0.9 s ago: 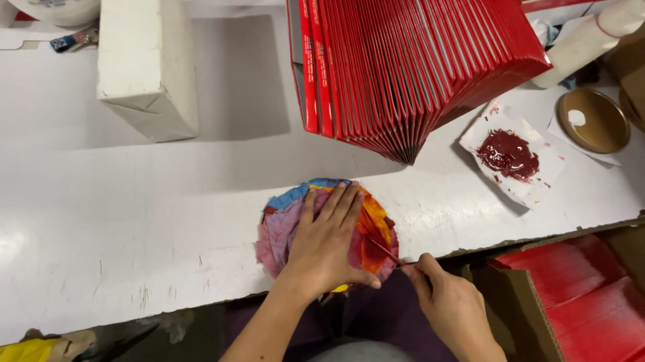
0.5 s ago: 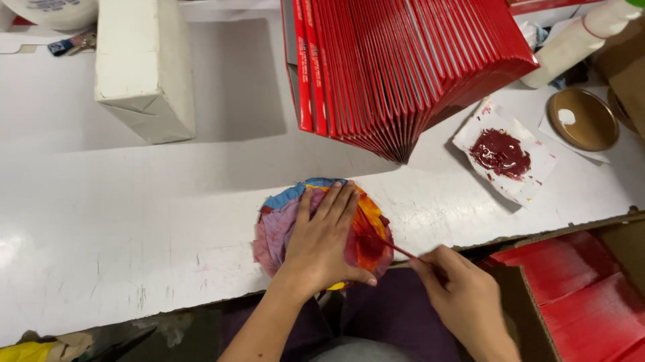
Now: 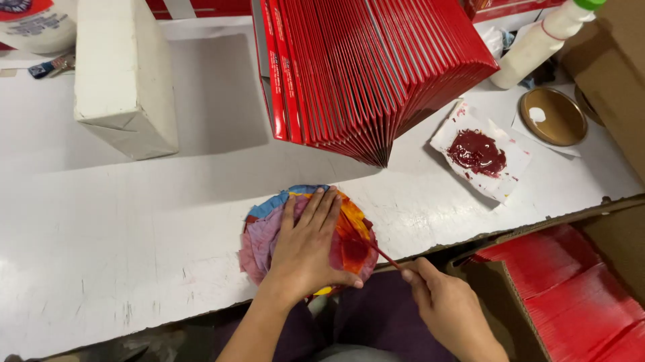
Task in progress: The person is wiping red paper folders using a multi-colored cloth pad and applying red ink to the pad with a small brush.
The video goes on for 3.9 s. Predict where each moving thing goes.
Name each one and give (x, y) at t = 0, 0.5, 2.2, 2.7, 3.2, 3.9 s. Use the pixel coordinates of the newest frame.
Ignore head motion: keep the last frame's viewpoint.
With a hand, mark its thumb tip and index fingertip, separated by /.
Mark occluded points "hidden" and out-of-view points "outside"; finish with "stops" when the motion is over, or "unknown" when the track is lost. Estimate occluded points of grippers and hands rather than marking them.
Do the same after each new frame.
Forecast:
small wooden ink brush: (389, 259) (455, 248) (539, 137) stops
torn cardboard box with white tape tabs: (610, 75) (610, 75) outside (569, 75) stops
right hand: (404, 276)/(413, 273) (474, 265)/(476, 258) outside outside (457, 165)/(447, 153) (222, 308)/(201, 292)

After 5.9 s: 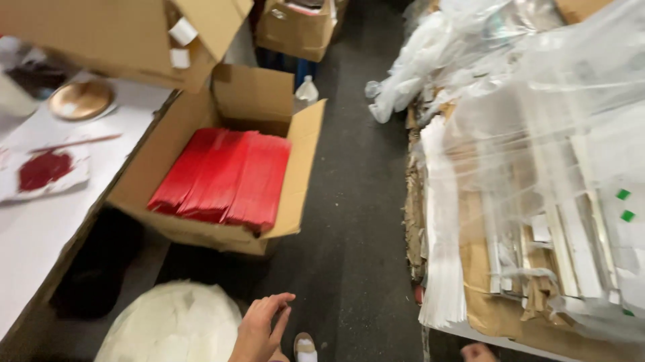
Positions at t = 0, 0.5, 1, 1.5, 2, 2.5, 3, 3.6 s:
open cardboard carton with three rows of red folders: (222, 171) (222, 171) (222, 171) (248, 193) (267, 216) (266, 210) (252, 204) (144, 178)
left hand: (288, 312)/(291, 299) (303, 219)/(302, 207) (324, 209)/(308, 177) (324, 198)/(308, 174) (235, 263)/(216, 283) (246, 273)/(241, 285) (221, 302)/(208, 309) outside
right hand: (459, 346)/(463, 345) (412, 293)/(414, 293) (410, 237)/(411, 236) (318, 124)/(314, 122) (236, 135)/(243, 150) (242, 153)/(247, 170) (243, 129)/(244, 139) (86, 128)/(87, 120)

